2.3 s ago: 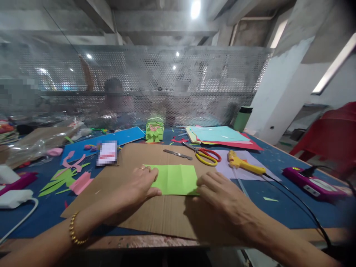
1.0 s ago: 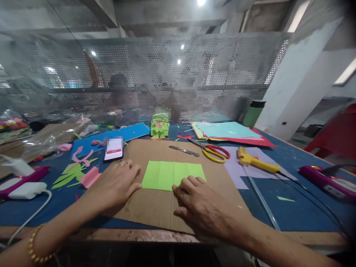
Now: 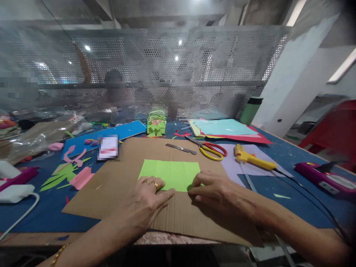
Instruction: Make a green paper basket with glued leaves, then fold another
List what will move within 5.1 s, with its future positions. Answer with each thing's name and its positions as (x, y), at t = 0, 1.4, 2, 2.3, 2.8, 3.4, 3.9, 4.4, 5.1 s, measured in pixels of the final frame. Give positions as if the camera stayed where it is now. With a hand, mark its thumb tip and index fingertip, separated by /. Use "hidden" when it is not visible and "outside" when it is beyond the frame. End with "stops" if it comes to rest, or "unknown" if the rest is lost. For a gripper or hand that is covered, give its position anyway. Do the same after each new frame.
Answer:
left hand: (167, 197)/(174, 194) (176, 186)/(169, 191) (169, 186)/(163, 189) (162, 187)/(158, 186) (146, 185)/(141, 186) (131, 184)/(126, 185) (153, 215)/(152, 192) (160, 216)/(158, 189) (173, 222)/(175, 188)

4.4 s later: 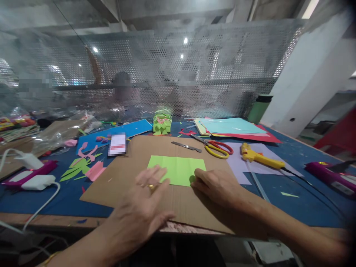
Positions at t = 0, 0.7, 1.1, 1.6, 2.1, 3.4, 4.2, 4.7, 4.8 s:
left hand: (167, 207)/(164, 183) (179, 214)/(180, 184) (178, 213)/(180, 185) (176, 198)/(178, 184) (165, 179)/(165, 185) (155, 174)/(156, 179) (163, 185)/(178, 178) (163, 183)/(175, 179) (163, 183)/(175, 179)
right hand: (194, 182)/(201, 186) (189, 204)/(191, 200) (218, 191)/(219, 196) (197, 193)/(196, 194) (198, 183)/(198, 190) (200, 178)/(202, 180) stops

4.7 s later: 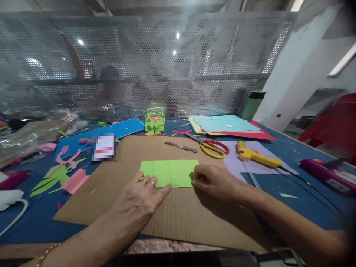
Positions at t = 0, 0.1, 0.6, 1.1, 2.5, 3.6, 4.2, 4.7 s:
left hand: (157, 191)/(169, 185) (156, 191)/(170, 185) (154, 190)/(169, 184) (153, 191)/(169, 184) (162, 193)/(177, 186) (158, 194)/(166, 192) (144, 182)/(143, 189) (140, 179)/(137, 186)
right hand: (197, 181)/(200, 185) (197, 180)/(201, 185) (202, 183)/(202, 184) (205, 181)/(207, 182) (202, 202)/(186, 187) (191, 202)/(177, 191) (189, 200)/(178, 195) (188, 201)/(179, 194)

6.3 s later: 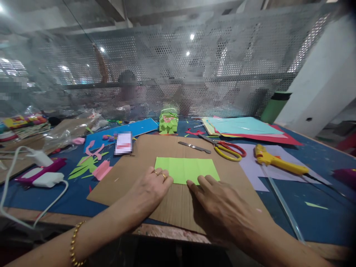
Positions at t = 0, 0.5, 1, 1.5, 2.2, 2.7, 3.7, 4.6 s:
left hand: (162, 183)/(165, 187) (156, 190)/(163, 191) (161, 193)/(174, 184) (154, 190)/(164, 183) (150, 187)/(156, 187) (167, 196)/(177, 188) (169, 190)/(185, 185) (144, 192)/(159, 183)
right hand: (200, 201)/(192, 191) (203, 200)/(192, 191) (202, 202)/(190, 188) (201, 203)/(191, 189) (195, 202)/(186, 189) (196, 196)/(184, 188) (228, 205)/(229, 206) (199, 200)/(198, 200)

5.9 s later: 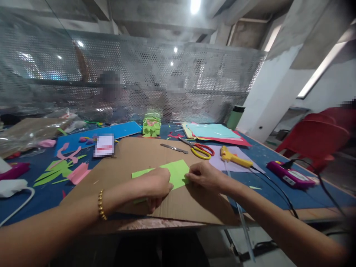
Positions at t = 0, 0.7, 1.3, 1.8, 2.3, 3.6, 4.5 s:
left hand: (171, 188)/(162, 203) (179, 185)/(170, 187) (177, 185)/(170, 187) (178, 185)/(169, 190) (175, 185)/(175, 189) (165, 194)/(170, 194) (139, 200)/(147, 200)
right hand: (186, 176)/(193, 183) (185, 185)/(193, 186) (195, 182)/(201, 183) (198, 175)/(203, 178) (188, 182)/(188, 181) stops

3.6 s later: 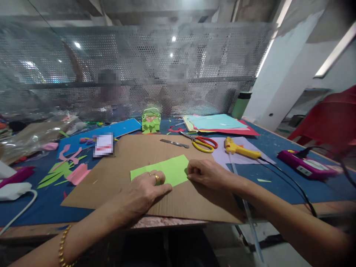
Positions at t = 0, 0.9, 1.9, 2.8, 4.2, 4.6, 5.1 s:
left hand: (165, 191)/(170, 191) (137, 199)/(146, 198) (124, 211)/(136, 197) (184, 241)/(177, 186) (195, 216)/(182, 185) (193, 213)/(180, 185) (195, 215)/(181, 185)
right hand: (191, 177)/(191, 177) (190, 175)/(192, 176) (190, 174)/(192, 176) (191, 187)/(193, 196) (188, 177)/(191, 182) (182, 172)/(184, 175) (181, 173)/(183, 173)

